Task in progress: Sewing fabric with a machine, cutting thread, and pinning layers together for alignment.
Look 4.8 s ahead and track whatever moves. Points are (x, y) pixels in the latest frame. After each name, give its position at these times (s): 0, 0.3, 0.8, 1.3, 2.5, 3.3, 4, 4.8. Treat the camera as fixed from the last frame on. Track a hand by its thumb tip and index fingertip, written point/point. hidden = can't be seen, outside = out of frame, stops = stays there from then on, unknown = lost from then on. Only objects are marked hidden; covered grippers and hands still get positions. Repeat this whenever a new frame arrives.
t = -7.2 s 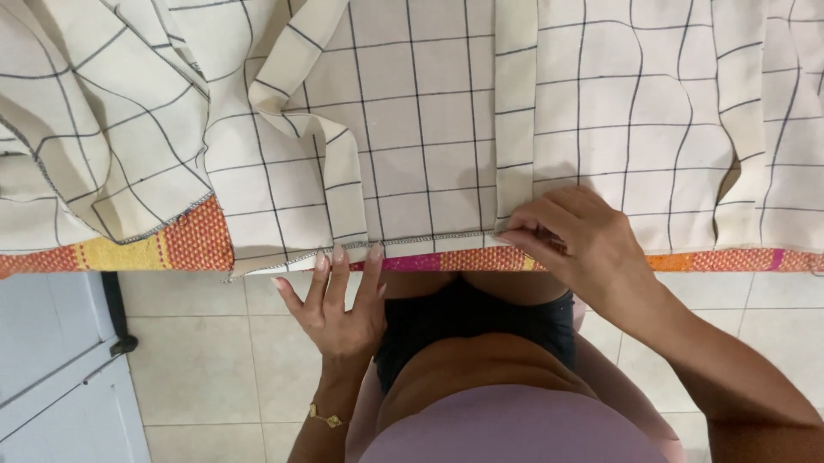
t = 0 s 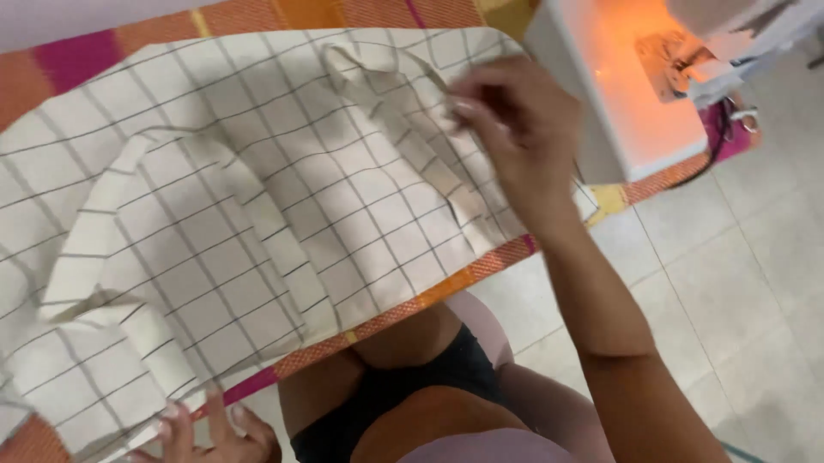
cream checked fabric panel with two straps: (277, 212) (277, 212) (277, 212) (277, 212) (229, 205) stops
small metal sewing pin: hidden hidden (293, 177) (235, 237) (154, 405) (179, 393) (195, 387) (193, 386)
left hand: (228, 408)/(214, 388) (252, 386)/(247, 370) (274, 378)/(251, 368) (252, 374)/(227, 373) (163, 431)/(154, 422) (176, 415)/(186, 410) (196, 400)/(211, 394) (187, 400)/(206, 395)
right hand: (452, 97)/(453, 94) (195, 128)/(188, 134) (311, 173)/(292, 174) (253, 239)/(231, 230) (198, 384)/(178, 393) (191, 368)/(175, 390) (200, 363)/(190, 382) (201, 363)/(194, 382)

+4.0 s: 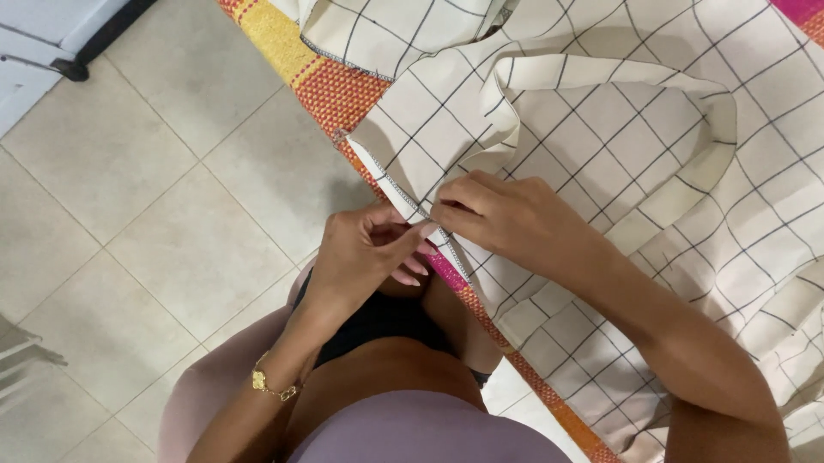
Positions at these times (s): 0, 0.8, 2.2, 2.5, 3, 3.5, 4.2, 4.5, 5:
right hand: (455, 215)/(437, 215) (455, 216)/(436, 218) (445, 213)/(440, 210) (445, 213)/(440, 214) (438, 224)/(438, 217) (436, 223)/(442, 217) (439, 211)/(443, 214) (441, 215)/(441, 219) (421, 242)/(434, 212)

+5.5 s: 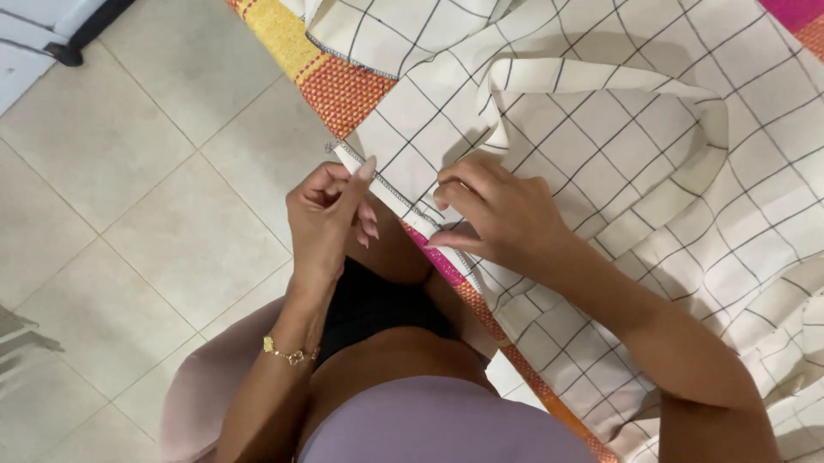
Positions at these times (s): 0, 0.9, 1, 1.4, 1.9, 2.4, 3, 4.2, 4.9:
cream checked fabric panel with two straps: (618, 193) (616, 257) (615, 256) (606, 245) (601, 252) (604, 258) (607, 251) stops
small metal sewing pin: hidden (659, 257) (659, 257) (663, 268) (515, 357) (507, 330) (516, 317) (554, 330) hidden
left hand: (367, 166)/(367, 189) (431, 224)/(402, 251) (431, 222)/(420, 236) (433, 218)/(413, 241) (425, 219)/(412, 235) (421, 215)/(405, 235) (498, 368)/(518, 342) (488, 353)/(508, 323) (461, 338)/(479, 316)
right hand: (430, 238)/(443, 204) (651, 268)/(687, 265) (643, 259)/(670, 266) (672, 275)/(676, 285) (523, 366)/(523, 363) (516, 336)/(511, 338) (526, 326)/(528, 323) (563, 348)/(565, 330) (543, 348)/(531, 331)

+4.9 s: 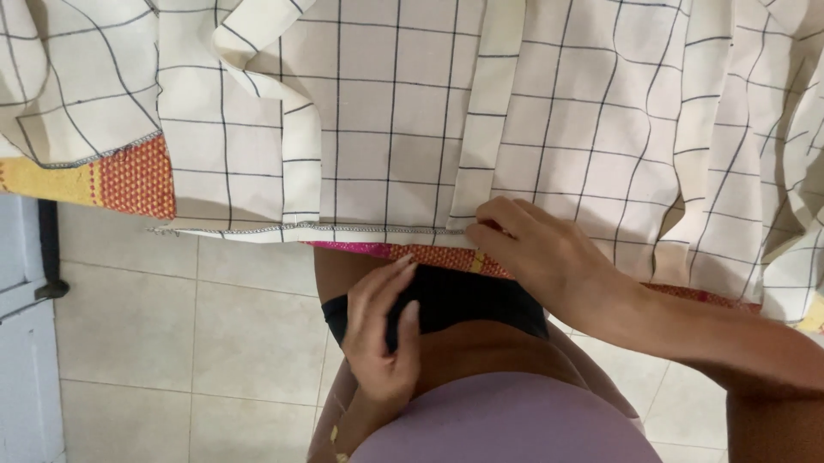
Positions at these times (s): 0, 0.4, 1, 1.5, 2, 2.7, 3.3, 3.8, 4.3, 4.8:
cream checked fabric panel with two straps: (496, 109) (490, 106) (489, 107) (492, 114) (491, 110) (494, 107) (489, 96) (478, 98) (498, 95) (549, 72)
left hand: (409, 302)/(409, 270) (431, 283)/(436, 249) (455, 250)/(444, 265) (458, 251)/(457, 274) (459, 252)/(467, 276) (459, 253)/(466, 280) (259, 229)/(283, 253) (221, 217)/(244, 244) (189, 218)/(211, 243) (178, 134)/(196, 178)
right hand: (507, 247)/(477, 242) (505, 244)/(465, 237) (490, 248)/(467, 238) (471, 244)/(462, 237) (466, 241)/(461, 235) (463, 269)/(464, 234) (471, 253)/(469, 245) (488, 246)/(475, 241) (507, 260)/(509, 248) (563, 214)/(560, 188)

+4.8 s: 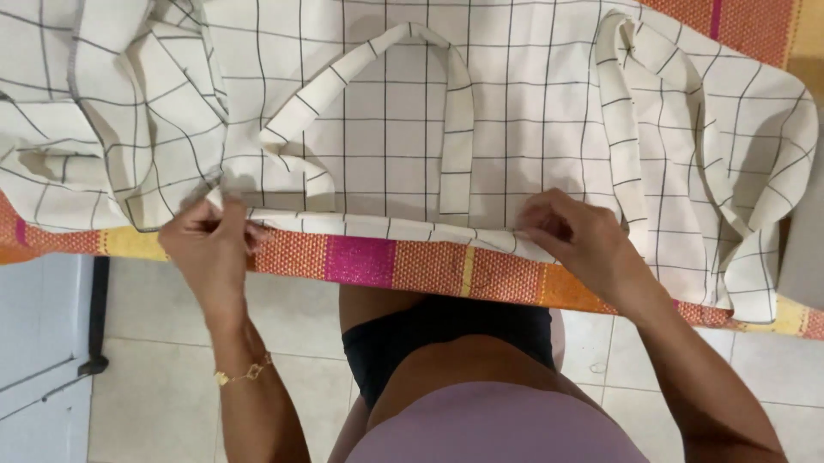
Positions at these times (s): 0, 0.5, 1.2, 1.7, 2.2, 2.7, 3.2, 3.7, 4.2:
cream checked fabric panel with two straps: (496, 135) (495, 136) (473, 158) (488, 151) (504, 146) (557, 147) (606, 101) (601, 107) (516, 146)
left hand: (234, 203)/(245, 233) (290, 167)/(266, 158) (283, 271)/(290, 263) (248, 254)/(260, 251) (180, 161)/(244, 163) outside outside outside (255, 239)/(271, 241)
right hand: (530, 240)/(525, 219) (502, 230)/(510, 206) (472, 293)/(461, 291) (437, 270)/(443, 261) (457, 245)/(460, 231) (532, 152)/(532, 116) (618, 111)/(611, 95) (598, 139)/(588, 122) (501, 278)/(486, 266)

